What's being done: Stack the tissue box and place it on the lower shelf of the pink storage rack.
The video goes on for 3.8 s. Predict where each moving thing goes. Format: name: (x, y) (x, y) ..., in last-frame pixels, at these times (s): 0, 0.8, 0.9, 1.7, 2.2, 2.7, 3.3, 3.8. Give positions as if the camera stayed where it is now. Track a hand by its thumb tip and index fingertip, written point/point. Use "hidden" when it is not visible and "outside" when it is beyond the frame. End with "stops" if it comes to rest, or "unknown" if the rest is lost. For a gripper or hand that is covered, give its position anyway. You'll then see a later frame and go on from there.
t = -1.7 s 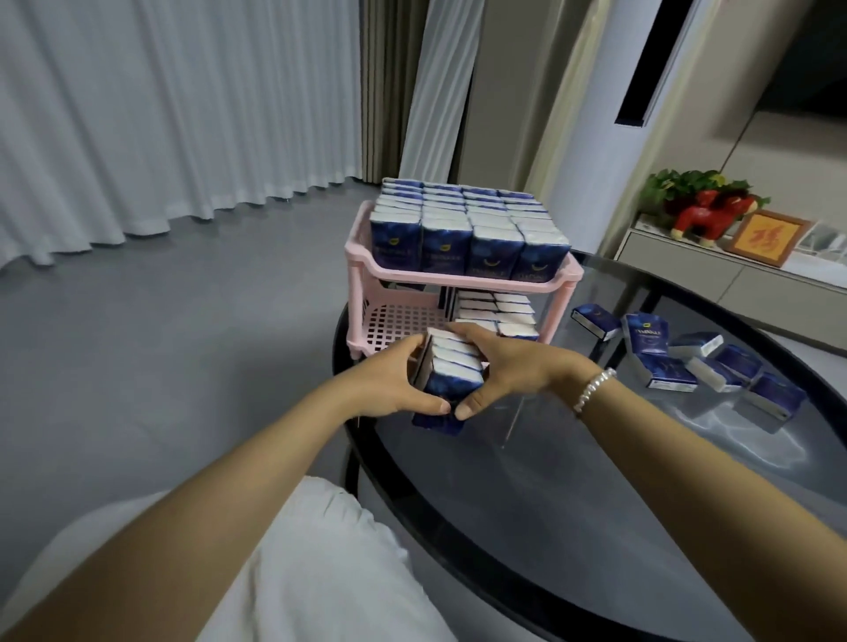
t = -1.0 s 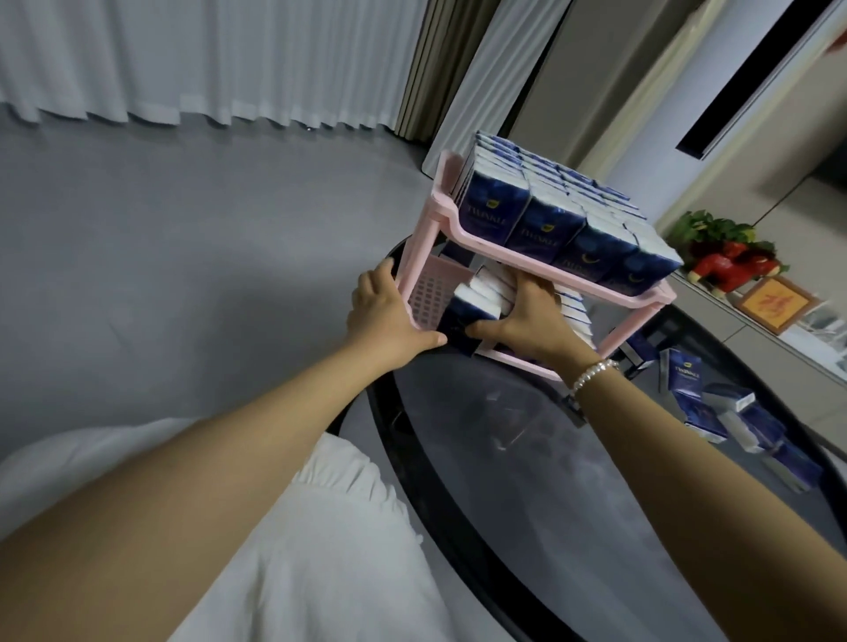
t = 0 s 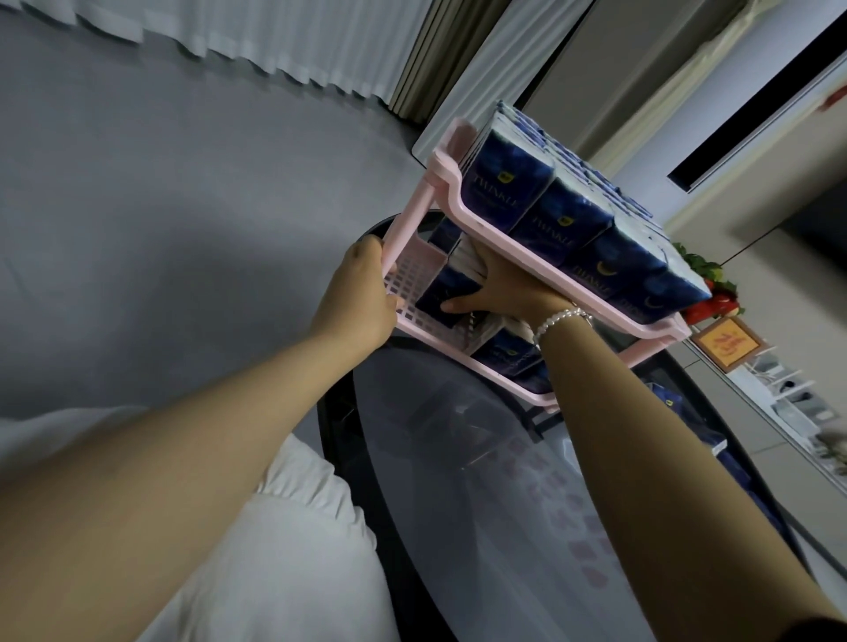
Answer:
stack of blue tissue packs: (453, 283) (460, 284) (459, 285) (471, 290) stops
blue tissue pack: (680, 464) (680, 464) (680, 464) (680, 464) (680, 464) (680, 464) (685, 459) (678, 432)
left hand: (388, 289)/(384, 257) (392, 286)/(385, 256) (395, 289)/(385, 257) (411, 289)/(391, 255) (537, 407)/(541, 388) (685, 447)/(677, 435) (681, 460)/(647, 431) (658, 424)/(664, 407)
right hand: (443, 304)/(463, 231) (449, 302)/(462, 239) (443, 285)/(455, 253) (477, 293)/(490, 254) (602, 437)/(594, 416) (719, 482)/(723, 469) (711, 476)/(718, 475) (739, 471)/(732, 466)

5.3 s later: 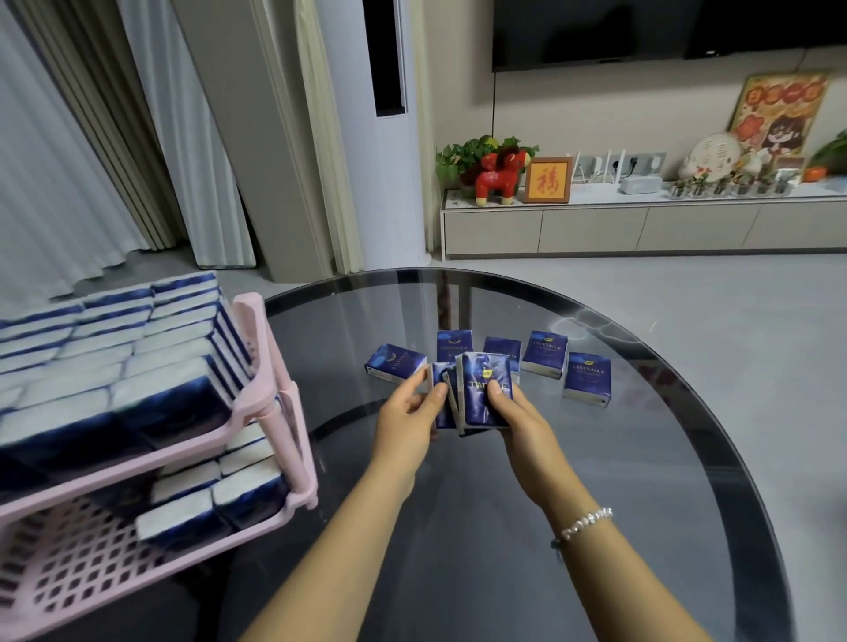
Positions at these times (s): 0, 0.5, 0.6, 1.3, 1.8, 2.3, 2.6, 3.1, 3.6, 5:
blue tissue pack: (443, 396) (318, 537) (276, 596) outside outside outside hidden hidden hidden hidden
blue tissue pack: (484, 389) (368, 489) (340, 528) outside outside (91, 594) (97, 543) (137, 527) (127, 535) (90, 560)
blue tissue pack: (462, 393) (360, 485) (335, 517) (251, 585) (228, 566) (142, 498) hidden hidden hidden hidden
left hand: (443, 382)/(430, 360) (349, 506)/(353, 485) (314, 556)/(326, 517) outside/(179, 588) outside/(145, 583) (49, 626)/(28, 543) (58, 586)/(61, 570) (94, 562)/(94, 560) (91, 564)/(91, 566) (462, 343)/(436, 325)
right hand: (485, 383)/(471, 371) (374, 483)/(343, 467) (341, 536)/(311, 501) outside/(170, 591) outside/(126, 601) (38, 628)/(42, 511) (64, 564)/(49, 476) (96, 548)/(97, 462) (91, 563)/(93, 485) (492, 351)/(516, 328)

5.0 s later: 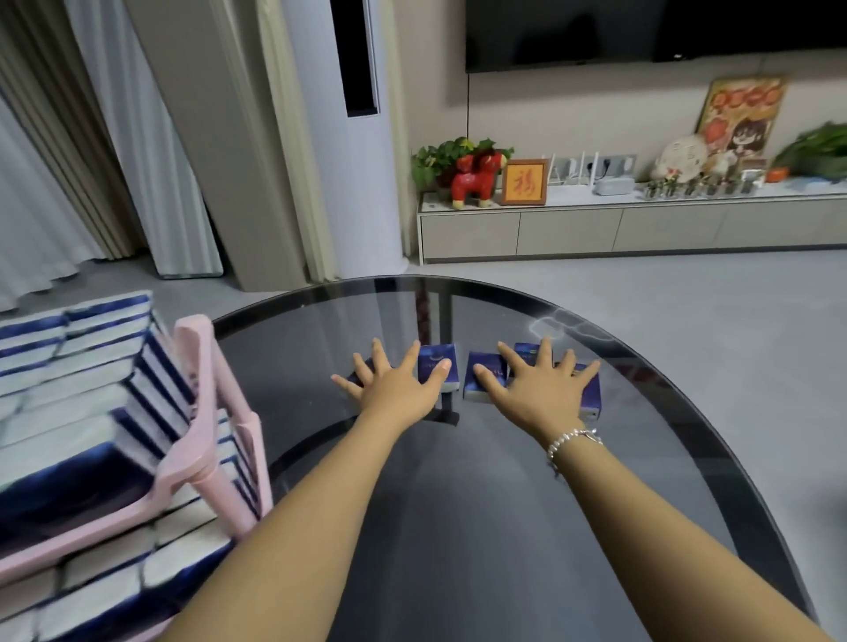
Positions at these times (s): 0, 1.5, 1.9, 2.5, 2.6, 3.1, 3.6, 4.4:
blue tissue pack: (371, 377) outside outside outside outside outside outside outside
blue tissue pack: (438, 364) outside outside outside outside outside outside outside
blue tissue pack: (484, 373) outside outside outside outside outside outside outside
blue tissue pack: (529, 357) (491, 612) (485, 626) stops
blue tissue pack: (584, 389) (582, 615) (557, 609) stops
left hand: (447, 360)/(417, 339) outside/(327, 635) outside outside outside outside outside outside
right hand: (479, 367)/(503, 341) outside/(406, 608) outside outside outside outside outside outside

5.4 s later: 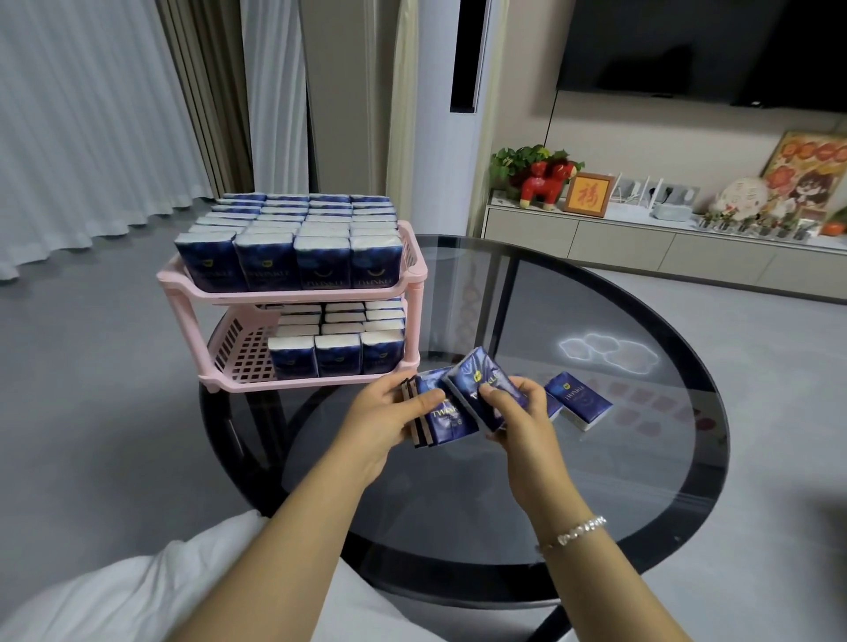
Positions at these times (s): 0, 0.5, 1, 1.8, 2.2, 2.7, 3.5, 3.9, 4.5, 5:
blue tissue pack: (421, 412) (423, 408) (447, 381) (321, 356) (239, 332) hidden hidden hidden hidden hidden
blue tissue pack: (446, 408) (438, 403) (451, 394) (328, 369) (252, 346) hidden hidden hidden hidden hidden
blue tissue pack: (484, 388) (456, 396) (452, 430) (325, 411) (248, 379) (247, 348) (259, 328) stops
left hand: (441, 397)/(425, 374) (456, 382)/(438, 370) (446, 436)/(437, 366) (323, 415)/(317, 367) (244, 379)/(187, 355) (240, 364)/(207, 340) (242, 351)/(202, 337) (245, 357)/(200, 338) (239, 358)/(181, 354) (335, 383)/(325, 371)
right hand: (480, 387)/(497, 379) (449, 392)/(471, 403) (456, 438)/(450, 366) (320, 414)/(309, 342) (245, 383)/(245, 319) (233, 356)/(233, 301) (253, 324)/(257, 309) (247, 331)/(252, 315) (262, 337)/(270, 315) (374, 380)/(370, 362)

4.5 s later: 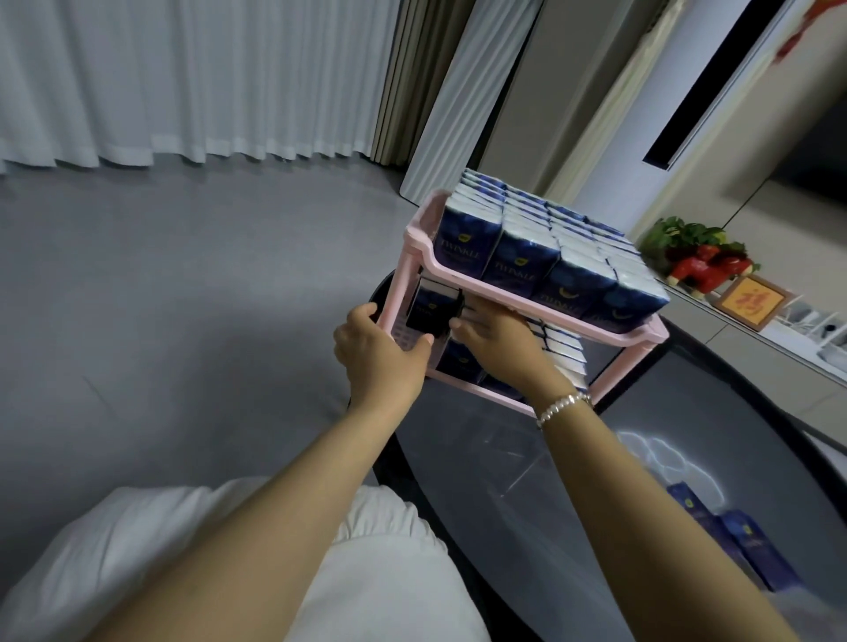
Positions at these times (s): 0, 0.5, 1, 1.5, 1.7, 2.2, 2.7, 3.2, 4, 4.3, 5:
blue tissue pack: (699, 516) (699, 516) (688, 516) (672, 526) (645, 507) (619, 491) (567, 477) (476, 408) (438, 321) (432, 310) hidden
blue tissue pack: (758, 548) (758, 548) (758, 548) (758, 548) (740, 535) (690, 523) (591, 467) (481, 421) (430, 339) (424, 329) (429, 329)
left hand: (424, 333)/(372, 303) (516, 406)/(506, 387) (644, 483)/(632, 476) (657, 503)/(640, 481) (635, 481)/(633, 465) (625, 461)/(611, 448) (581, 439)/(567, 432) (486, 409)/(472, 368) (404, 345)/(372, 317) (412, 335)/(390, 312) (413, 339)/(379, 321)
right hand: (450, 322)/(459, 301) (561, 425)/(559, 402) (685, 519)/(700, 487) (669, 554)/(691, 497) (734, 530)/(743, 502) (679, 521)/(687, 514) (594, 466)/(603, 438) (504, 410)/(514, 354) (430, 340)/(442, 301) (430, 316)/(437, 278) (427, 320)/(440, 288)

